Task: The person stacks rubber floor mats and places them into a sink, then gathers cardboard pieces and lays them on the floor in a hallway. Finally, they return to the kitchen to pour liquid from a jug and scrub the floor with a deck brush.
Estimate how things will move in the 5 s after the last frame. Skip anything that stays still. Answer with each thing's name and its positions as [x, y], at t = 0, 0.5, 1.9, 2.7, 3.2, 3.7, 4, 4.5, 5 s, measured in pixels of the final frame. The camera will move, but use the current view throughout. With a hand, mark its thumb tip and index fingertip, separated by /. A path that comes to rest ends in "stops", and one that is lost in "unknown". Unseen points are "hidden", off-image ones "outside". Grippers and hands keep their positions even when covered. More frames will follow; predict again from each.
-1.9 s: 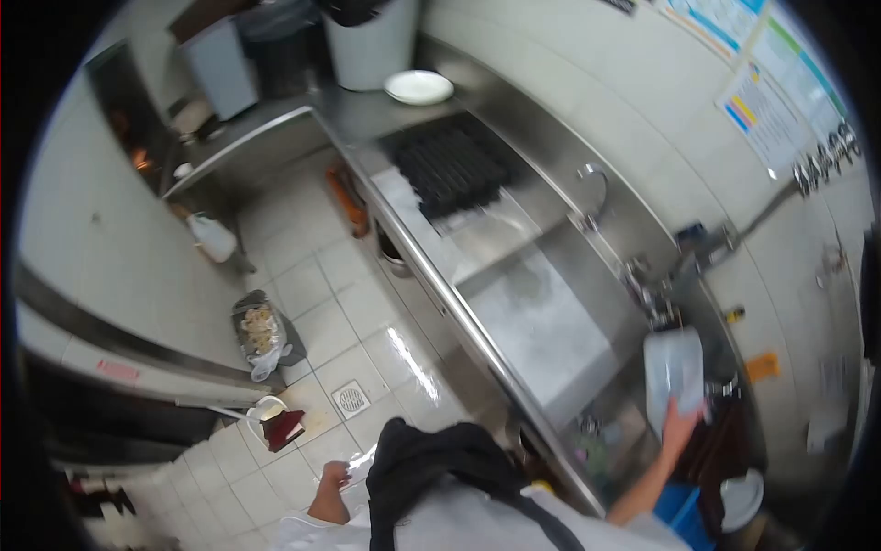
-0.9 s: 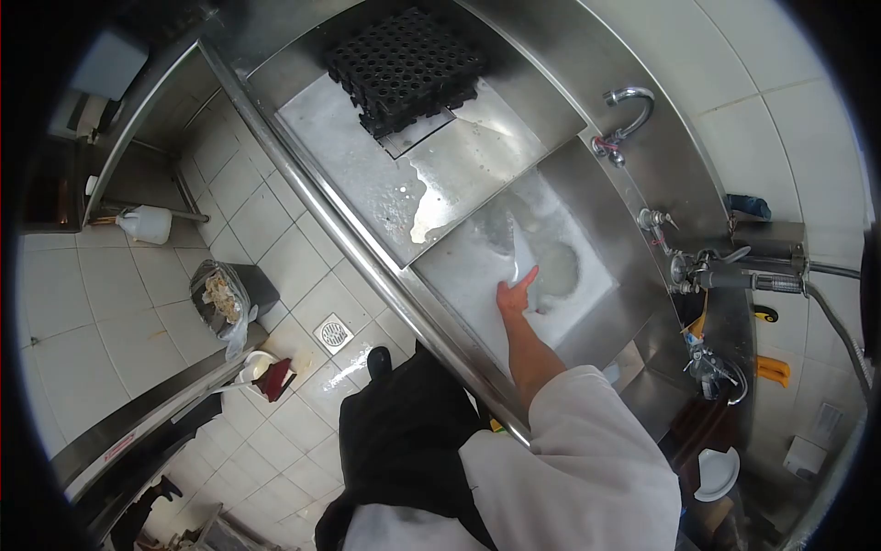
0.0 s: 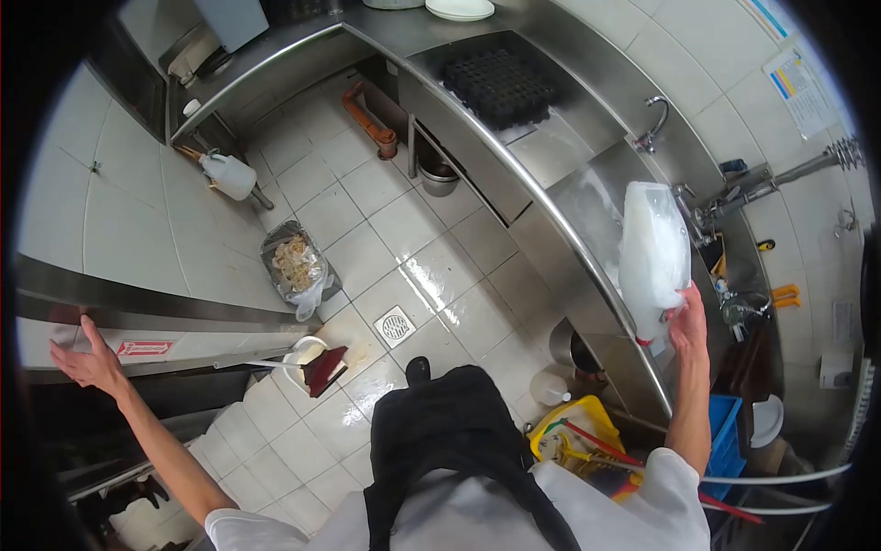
translucent cut plastic jug with red cap: [654, 259] [596, 381] [509, 315] [615, 216] [634, 233] [589, 266] [579, 250] [668, 245] [522, 277]
left hand: [88, 307]/[53, 330] [94, 324]/[62, 341] [100, 330]/[85, 326] [117, 287]/[84, 320] [120, 280]/[90, 317] [112, 284]/[99, 306] [113, 282]/[96, 307] [109, 279]/[72, 311] [113, 294]/[87, 319]
right hand: [678, 289]/[680, 272] [616, 440]/[632, 420] [503, 285]/[516, 289] [651, 239]/[663, 221] [639, 227]/[655, 204] [589, 254]/[610, 237] [595, 241]/[602, 232] [683, 257]/[689, 241] [495, 225]/[499, 216]

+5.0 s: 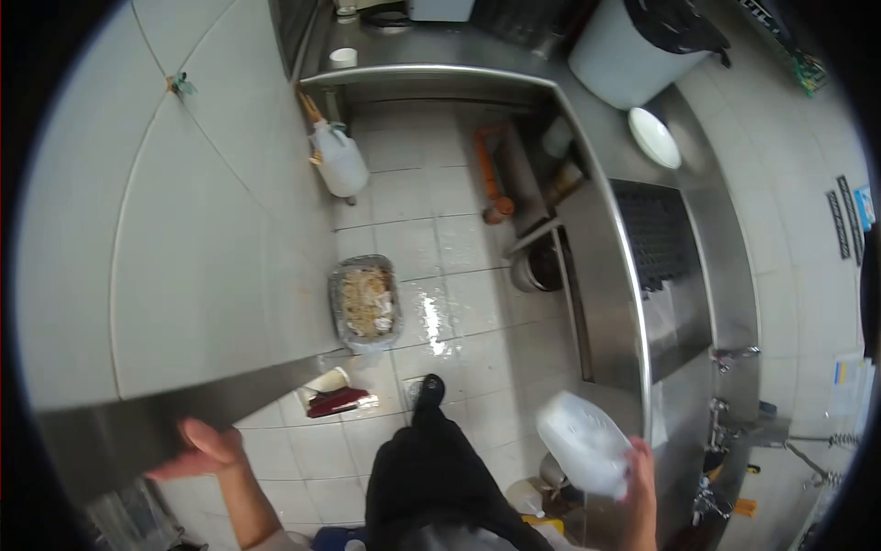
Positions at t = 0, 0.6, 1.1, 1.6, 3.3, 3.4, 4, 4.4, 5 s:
translucent cut plastic jug with red cap: [586, 445] [497, 227] [576, 437] hidden [653, 418] stops
left hand: [183, 415]/[127, 445] [186, 409]/[127, 431] [190, 425]/[123, 467] [200, 418]/[136, 456] [471, 483]/[468, 481] [509, 459]/[505, 450] outside/[494, 546] outside outside
right hand: [626, 448]/[627, 435] [512, 239]/[525, 236] [593, 462]/[614, 457] [530, 376]/[545, 372] outside outside outside outside outside

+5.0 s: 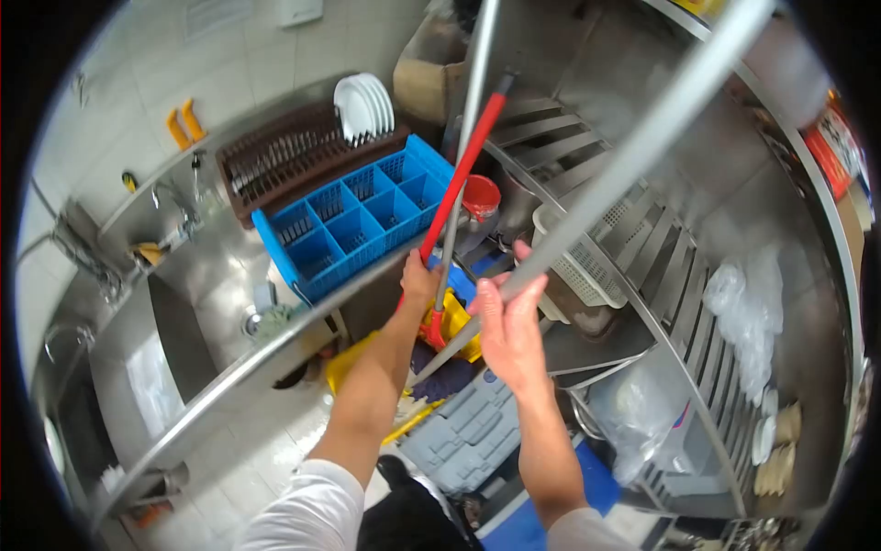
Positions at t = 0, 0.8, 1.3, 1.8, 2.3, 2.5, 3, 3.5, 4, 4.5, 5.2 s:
green deck brush with red handle: [438, 227] [334, 413] [201, 538] outside outside outside hidden outside hidden outside hidden
mop with silver handle and yellow clamp: [509, 287] [354, 319] stops
left hand: [439, 264]/[421, 247] [289, 483]/[280, 476] outside outside outside outside unknown

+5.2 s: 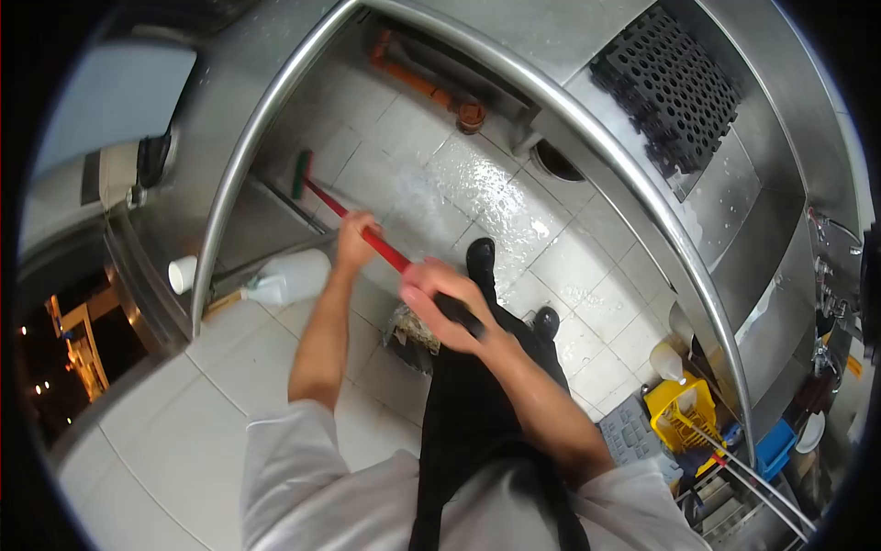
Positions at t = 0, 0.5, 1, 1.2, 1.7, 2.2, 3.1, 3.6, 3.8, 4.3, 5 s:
green deck brush with red handle: [369, 237] [528, 397] [588, 409] [625, 421] [356, 162] [393, 178] [477, 217] [669, 480] [683, 453] [634, 509] [615, 457]
left hand: [384, 229]/[376, 231] [525, 349]/[516, 354] [584, 360]/[576, 364] [621, 374]/[608, 377] [381, 156]/[373, 154] [412, 173]/[405, 174] [479, 216]/[473, 215] [657, 439]/[654, 439] [665, 412]/[664, 413] [617, 485]/[620, 485] [611, 429]/[613, 431]
right hand: [418, 302]/[434, 311] [590, 477]/[598, 481] [656, 481]/[658, 481] [665, 521]/[670, 520] [376, 222]/[381, 225] [458, 223]/[458, 231] [541, 323]/[545, 323] outside [672, 519]/[670, 522] outside [584, 497]/[583, 496]

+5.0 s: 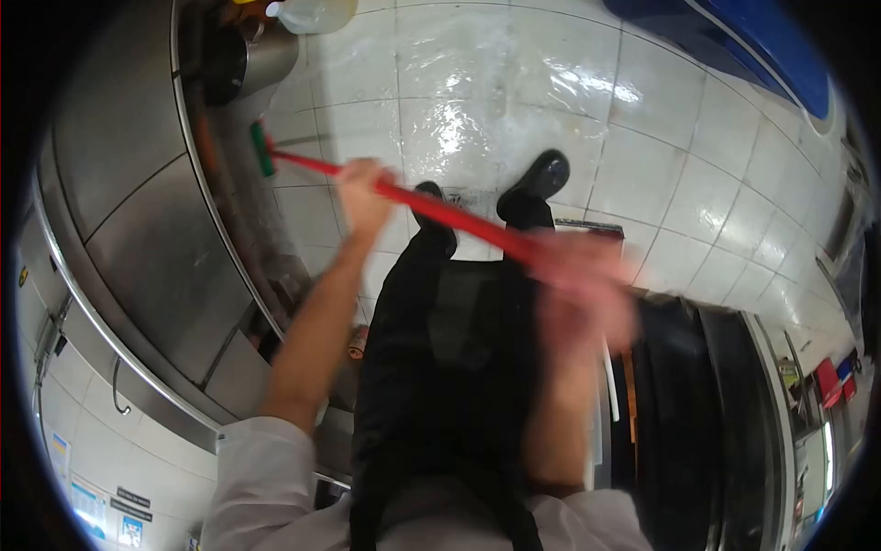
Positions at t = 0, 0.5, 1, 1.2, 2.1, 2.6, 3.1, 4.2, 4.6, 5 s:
green deck brush with red handle: [385, 189] [357, 270] [237, 384] [220, 322] hidden hidden hidden hidden hidden hidden
left hand: [390, 180]/[384, 182] [389, 230]/[380, 246] [274, 304]/[268, 314] [261, 253]/[256, 259] [816, 468]/[777, 487] unknown
right hand: [578, 280]/[577, 287] [623, 459]/[605, 459] [293, 543]/[307, 543] [284, 469]/[289, 468] unknown

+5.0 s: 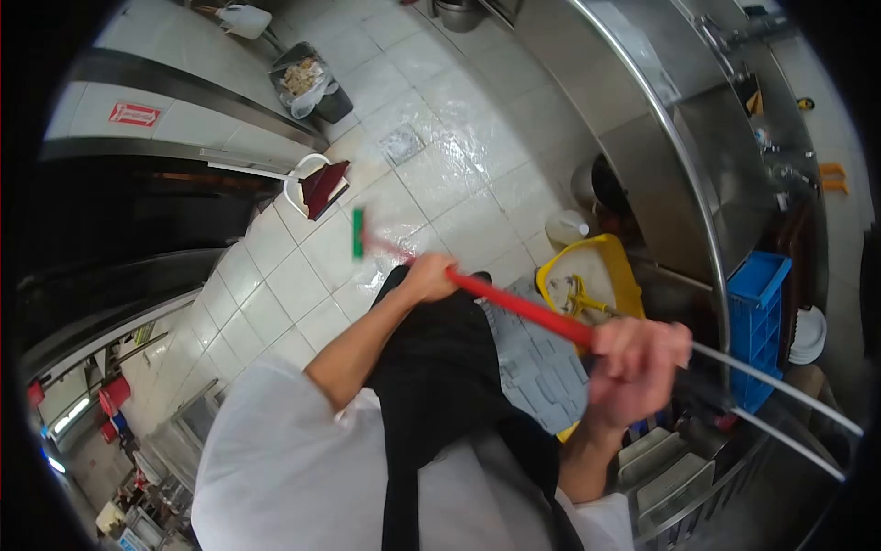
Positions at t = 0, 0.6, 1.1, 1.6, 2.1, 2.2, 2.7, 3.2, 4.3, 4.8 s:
green deck brush with red handle: [454, 277] [234, 252] [228, 215] [353, 129] [615, 157] [635, 155] [597, 76] outside [794, 215] [783, 268]
left hand: [458, 277]/[448, 274] [323, 230]/[317, 233] [313, 205]/[308, 204] [426, 158]/[417, 155] [597, 200]/[588, 191] [613, 197]/[604, 188] [590, 131]/[580, 123] [494, 20]/[482, 16] [411, 74]/[412, 73] [476, 57]/[482, 57]
right hand: [652, 320]/[646, 342] [101, 299]/[112, 292] [101, 210]/[111, 207] [326, 14]/[391, 9] [791, 184]/[795, 206] [819, 214]/[818, 233] [777, 87]/[780, 110] unknown

